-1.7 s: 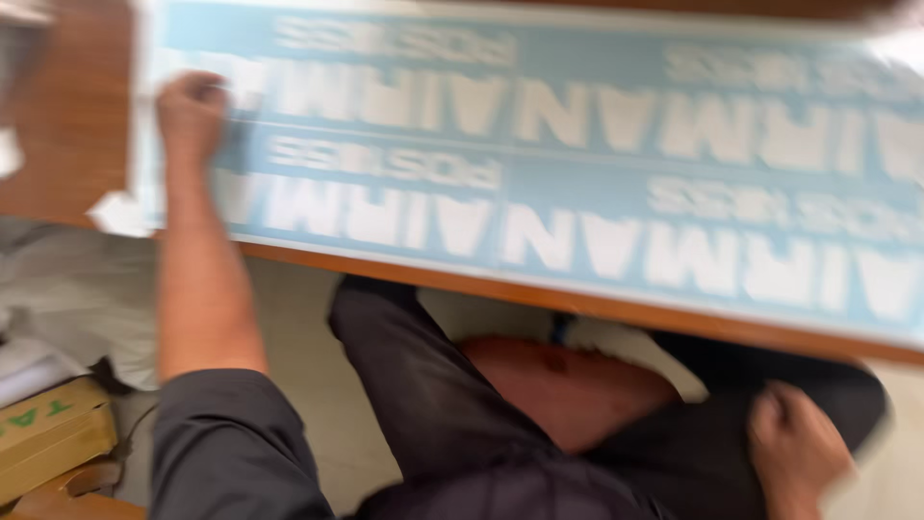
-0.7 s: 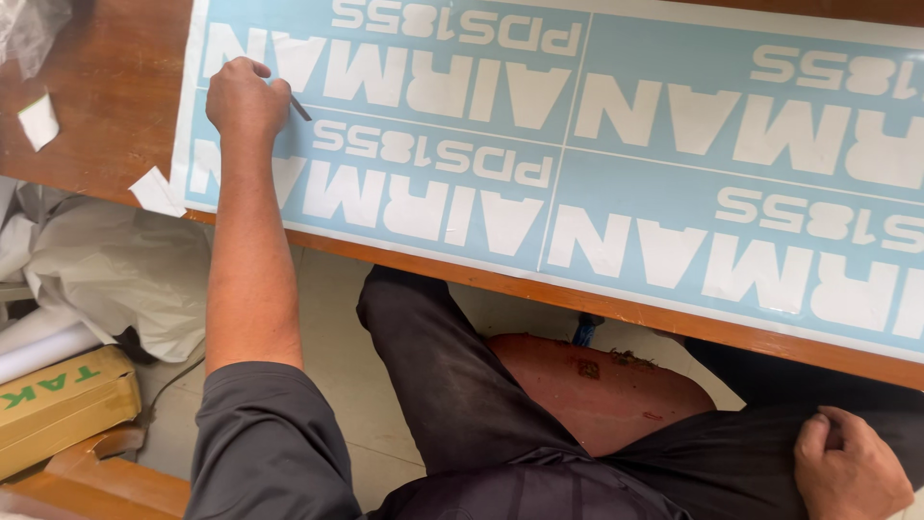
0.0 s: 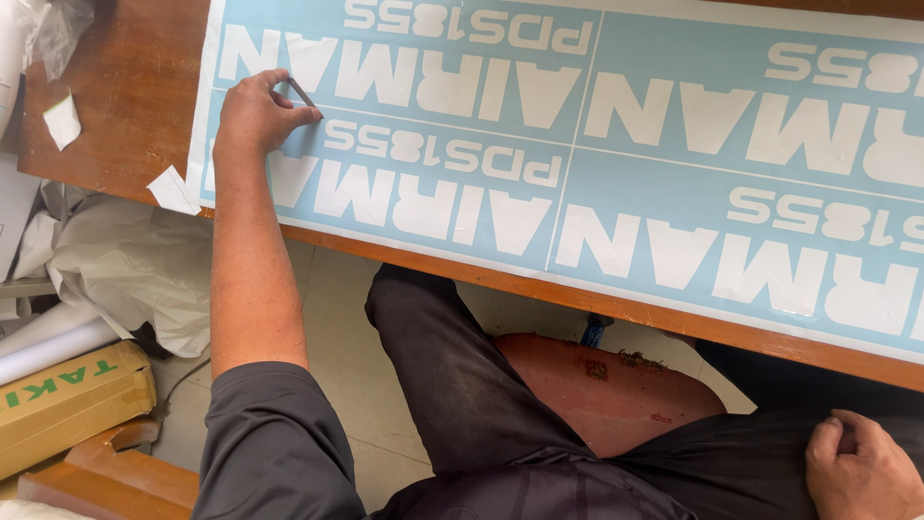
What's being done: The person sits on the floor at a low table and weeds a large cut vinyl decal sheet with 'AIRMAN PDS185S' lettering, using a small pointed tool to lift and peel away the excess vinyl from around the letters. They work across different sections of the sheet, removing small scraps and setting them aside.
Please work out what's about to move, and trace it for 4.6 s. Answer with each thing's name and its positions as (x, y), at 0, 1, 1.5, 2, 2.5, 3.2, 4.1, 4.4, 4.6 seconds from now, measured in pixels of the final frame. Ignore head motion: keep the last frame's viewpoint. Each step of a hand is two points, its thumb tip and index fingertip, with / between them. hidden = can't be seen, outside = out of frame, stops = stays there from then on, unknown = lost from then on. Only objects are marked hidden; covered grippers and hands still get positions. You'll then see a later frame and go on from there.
small metal cutter blade: (300, 92) (643, 393) (782, 470) outside outside outside outside outside outside
left hand: (319, 121)/(283, 73) (590, 388)/(586, 387) (713, 472)/(706, 465) (814, 519)/(813, 458) outside outside outside outside outside
right hand: (847, 433)/(840, 432) (693, 440)/(689, 406) (776, 488)/(766, 476) outside outside outside outside outside outside

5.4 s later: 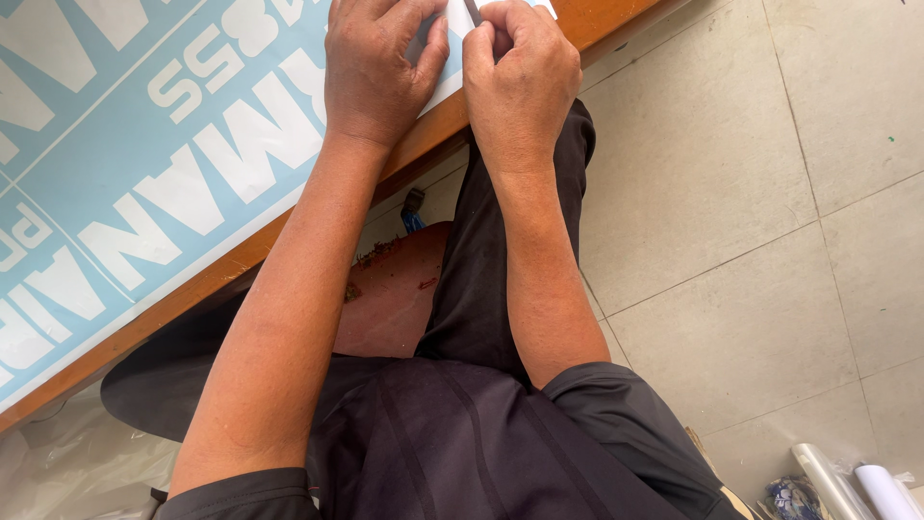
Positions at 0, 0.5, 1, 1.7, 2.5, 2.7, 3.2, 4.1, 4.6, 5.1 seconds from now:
small metal cutter blade: (472, 12) (470, 11) (470, 11) (471, 15) (572, 24) (558, 21) outside (464, 32) stops
left hand: (438, 25)/(441, 8) (435, 25)/(440, 7) (435, 28)/(438, 6) (437, 30)/(439, 7) (416, 2)/outside (420, 20)/outside (432, 14)/outside (434, 21)/outside stops
right hand: (490, 26)/(479, 28) (490, 23)/(479, 26) (491, 29)/(479, 30) (490, 31)/(479, 27) (564, 56)/(583, 22) (545, 62)/(561, 21) (502, 23)/(493, 14) (472, 61)/(472, 32) (474, 61)/(475, 34) (469, 59)/(467, 31)

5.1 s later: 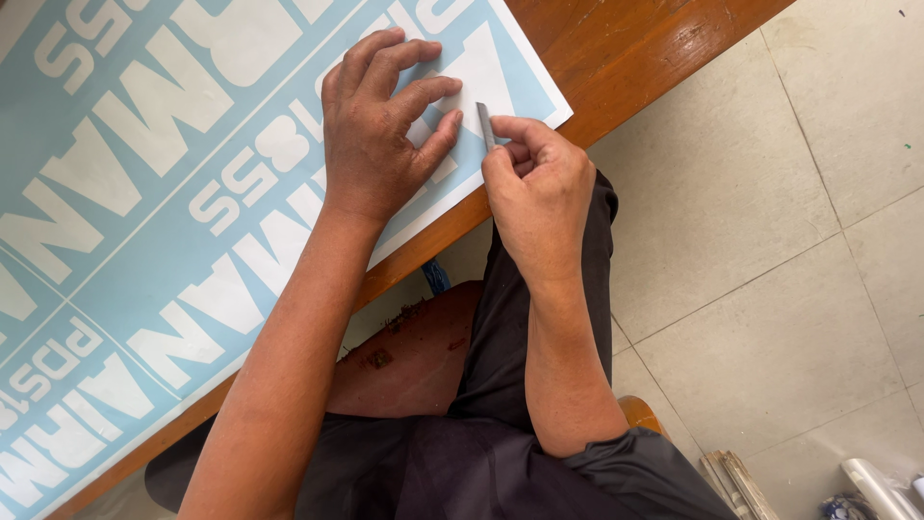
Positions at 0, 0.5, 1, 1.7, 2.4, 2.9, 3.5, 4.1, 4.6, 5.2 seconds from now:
small metal cutter blade: (487, 127) (592, 99) (501, 87) (489, 90) (477, 93) (481, 95) (506, 70) (514, 51) hidden hidden
left hand: (456, 110)/(452, 97) (456, 106)/(445, 81) (452, 123)/(451, 105) (434, 126)/(441, 104) (438, 123)/(444, 103) (440, 120)/(449, 88) (458, 103)/(452, 103) (353, 134)/(373, 132) (326, 381)/(331, 378) (326, 323)/(336, 315)
right hand: (498, 151)/(493, 124) (598, 107)/(584, 96) (518, 96)/(509, 79) (492, 96)/(496, 99) (489, 95)/(494, 98) (494, 95)/(493, 99) (524, 74)/(519, 71) (538, 58)/(530, 65) (458, 306)/(452, 304) (409, 314)/(414, 308)

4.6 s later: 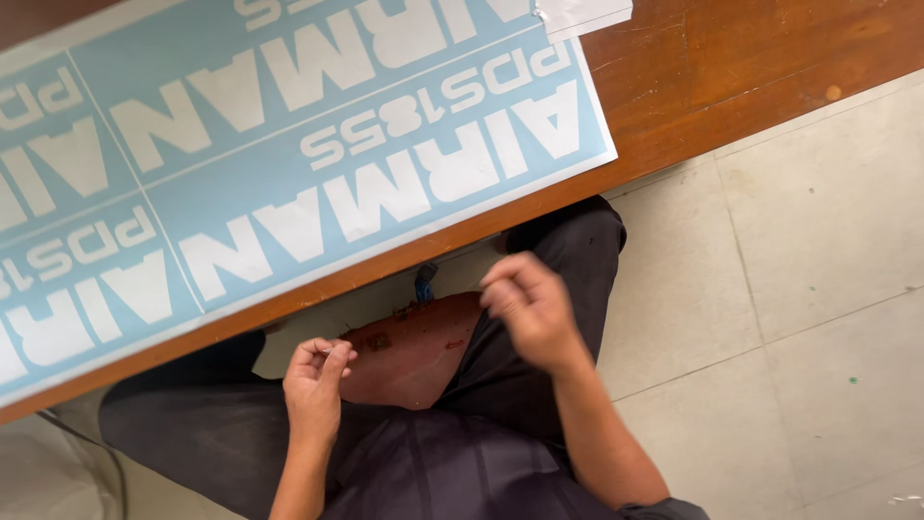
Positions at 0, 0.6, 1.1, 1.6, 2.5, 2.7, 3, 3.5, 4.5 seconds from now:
triangular white vinyl scrap: hidden hidden hidden (340, 324) (336, 341) (340, 330) (299, 372) (320, 362) (359, 344)
left hand: (340, 342)/(340, 343) (329, 306)/(337, 303) (348, 299)/(348, 319) (337, 328)/(327, 333) (313, 359)/(331, 341) (338, 342)/(339, 325) (298, 377)/(297, 366) (359, 344)/(364, 339) (341, 337)/(332, 321)
right hand: (498, 286)/(493, 283) (432, 300)/(436, 298) (433, 298)/(436, 295) (431, 301)/(435, 298) (431, 301)/(434, 300) (431, 302)/(435, 300) (431, 302)/(434, 300) (433, 304)/(434, 302) (444, 310)/(441, 307)

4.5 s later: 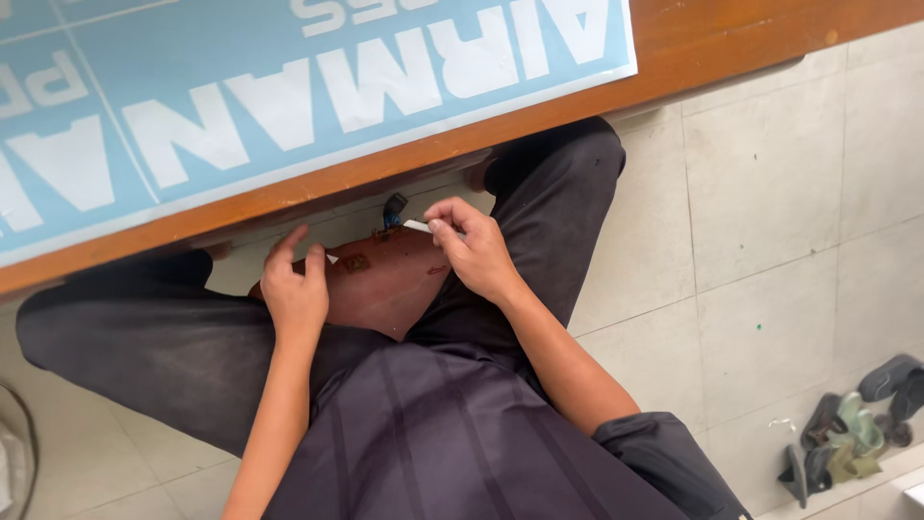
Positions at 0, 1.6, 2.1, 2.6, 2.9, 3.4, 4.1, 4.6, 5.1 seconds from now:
small metal cutter blade: (419, 227) (508, 86) (520, 90) (513, 81) (514, 78) (524, 76) (527, 74) (527, 77) (520, 77)
left hand: (314, 247)/(302, 230) (468, 78)/(462, 69) unknown
right hand: (434, 223)/(431, 219) (519, 95)/(516, 94) (522, 76)/(517, 80) (511, 72)/(508, 64) (510, 71)/(506, 64) (525, 73)/(522, 66) stops

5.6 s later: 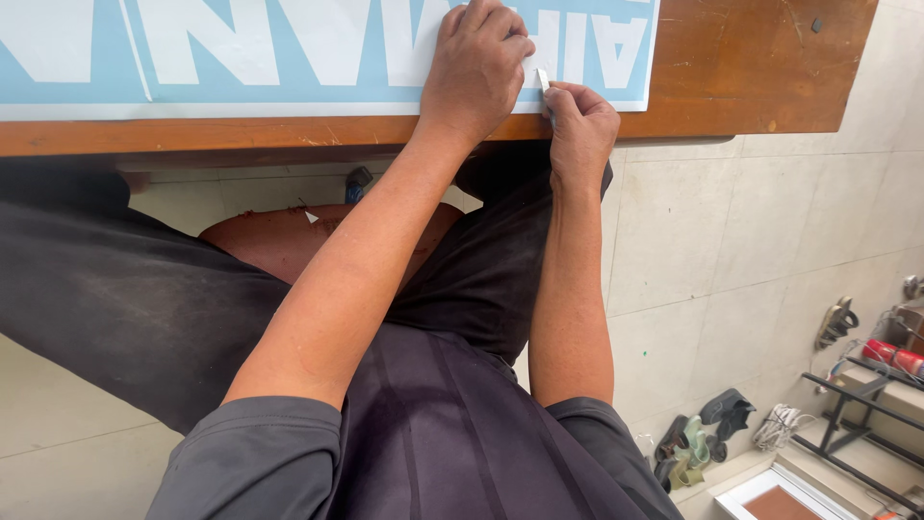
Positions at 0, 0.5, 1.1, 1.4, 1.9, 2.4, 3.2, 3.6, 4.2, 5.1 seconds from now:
small metal cutter blade: (544, 82) (539, 81) (544, 81) (543, 81) (556, 160) (559, 157) (561, 152) (562, 150) (629, 192) (597, 184)
rounded rectangular white vinyl scrap: hidden hidden hidden (534, 42) (376, 193) (260, 158) (224, 144) (221, 140) (221, 140) hidden
left hand: (519, 55)/(527, 50) (529, 67)/(530, 58) (531, 56)/(525, 57) (532, 38)/(520, 42) (358, 190)/(369, 190) (250, 160)/(256, 154) (252, 141)/(205, 134) (219, 133)/(210, 144) (207, 149)/(198, 144) (91, 252)/(81, 238)
right hand: (552, 91)/(545, 87) (545, 88)/(540, 84) (551, 88)/(544, 86) (552, 92)/(545, 87) (562, 176)/(563, 170) (560, 162)/(560, 164) (563, 158)/(562, 158) (566, 160)/(567, 157) (604, 205)/(618, 187) (591, 187)/(595, 184)

